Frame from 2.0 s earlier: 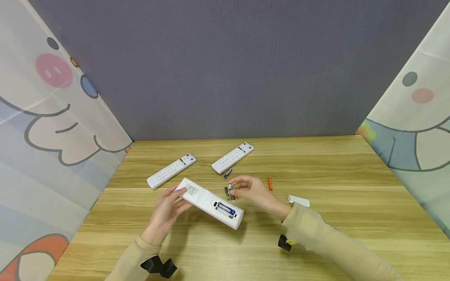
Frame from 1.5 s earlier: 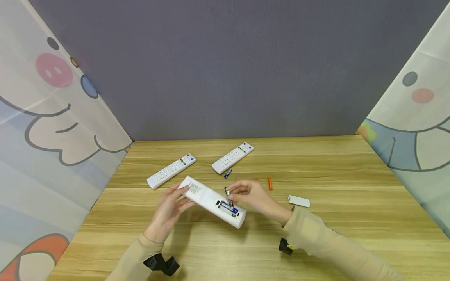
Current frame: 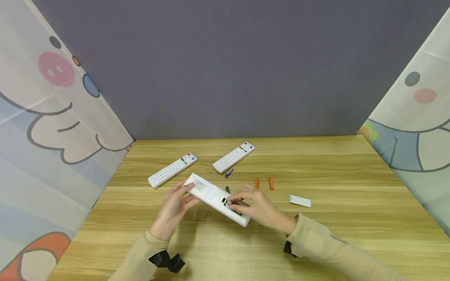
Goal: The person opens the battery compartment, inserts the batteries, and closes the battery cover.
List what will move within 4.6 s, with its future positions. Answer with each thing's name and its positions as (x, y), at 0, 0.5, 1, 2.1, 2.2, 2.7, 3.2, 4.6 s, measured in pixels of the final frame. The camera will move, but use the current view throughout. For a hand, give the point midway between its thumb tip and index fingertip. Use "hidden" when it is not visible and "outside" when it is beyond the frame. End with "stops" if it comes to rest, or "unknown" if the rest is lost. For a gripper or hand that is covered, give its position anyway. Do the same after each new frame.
right hand: (228, 209) (227, 218) (230, 219) (232, 220) (232, 219) (243, 212) (264, 206) (294, 203)

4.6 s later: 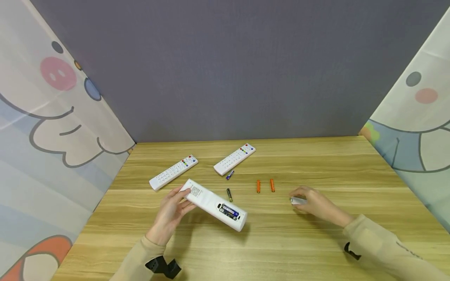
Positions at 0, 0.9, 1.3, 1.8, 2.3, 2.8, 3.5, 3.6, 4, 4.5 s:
white battery cover: (300, 201) (300, 201) (299, 201) (296, 200) (289, 199) (279, 200) (268, 199) (266, 200) (258, 203) (249, 202)
right hand: (295, 205) (296, 206) (295, 205) (293, 203) (286, 203) (277, 202) (267, 203) (266, 203) (257, 204) (247, 205)

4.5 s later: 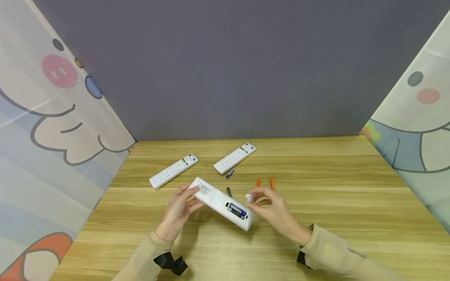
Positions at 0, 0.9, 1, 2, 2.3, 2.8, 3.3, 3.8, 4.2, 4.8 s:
white battery cover: (250, 201) (243, 204) (243, 204) (240, 209) stops
right hand: (248, 204) (240, 209) (240, 210) (234, 214) (233, 215) (232, 215) (233, 220) (234, 221) (235, 222) (238, 222)

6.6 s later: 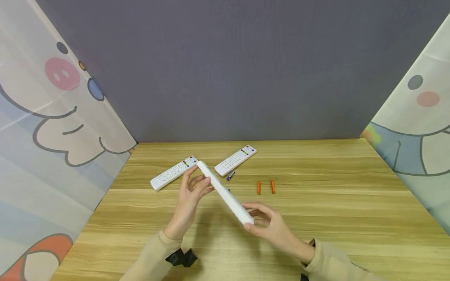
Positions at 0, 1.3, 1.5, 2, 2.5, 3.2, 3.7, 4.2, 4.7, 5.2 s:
white remote control: (225, 194) (220, 198) (213, 196) (196, 191) (178, 192) (171, 193) stops
left hand: (201, 175) (205, 174) (202, 172) (191, 167) (186, 170) (182, 178) (183, 180) (184, 182) (186, 184) (187, 184)
right hand: (243, 220) (246, 223) (254, 218) (276, 211) (292, 203) (301, 198) stops

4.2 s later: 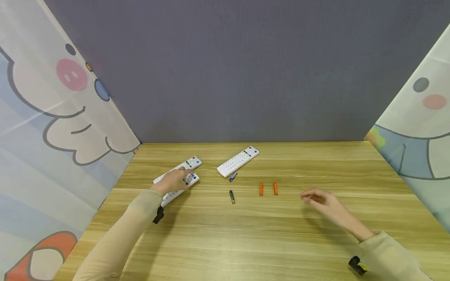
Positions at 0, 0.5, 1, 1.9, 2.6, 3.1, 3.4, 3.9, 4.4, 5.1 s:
white remote control: (177, 170) (177, 170) (177, 170) (177, 170) (180, 171) (179, 172) (179, 171) (178, 169) (182, 164) (195, 162)
left hand: (187, 182) (189, 184) (190, 185) (181, 170) (181, 170) (181, 172) (180, 171) (179, 166) (183, 160) (194, 158)
right hand: (306, 200) (306, 201) (305, 202) (305, 203) (307, 203) (307, 204) (307, 204) (303, 203) (298, 204) (287, 206)

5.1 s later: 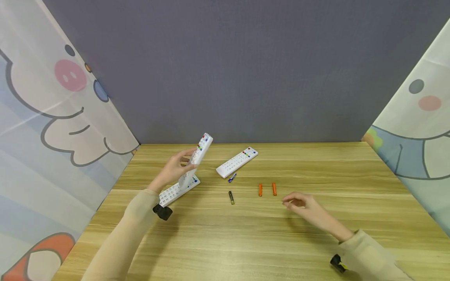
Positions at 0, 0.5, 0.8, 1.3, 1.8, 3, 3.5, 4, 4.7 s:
white remote control: (195, 160) (204, 163) (209, 165) (218, 169) (224, 171) (230, 179) (232, 184) (233, 189) (232, 195)
left hand: (194, 158) (201, 158) (204, 160) (210, 164) (215, 168) (213, 168) (212, 169) (213, 174) (213, 180)
right hand: (286, 206) (274, 208) (266, 209) (256, 206) (248, 201) (246, 203) (250, 210) (252, 214) (249, 221)

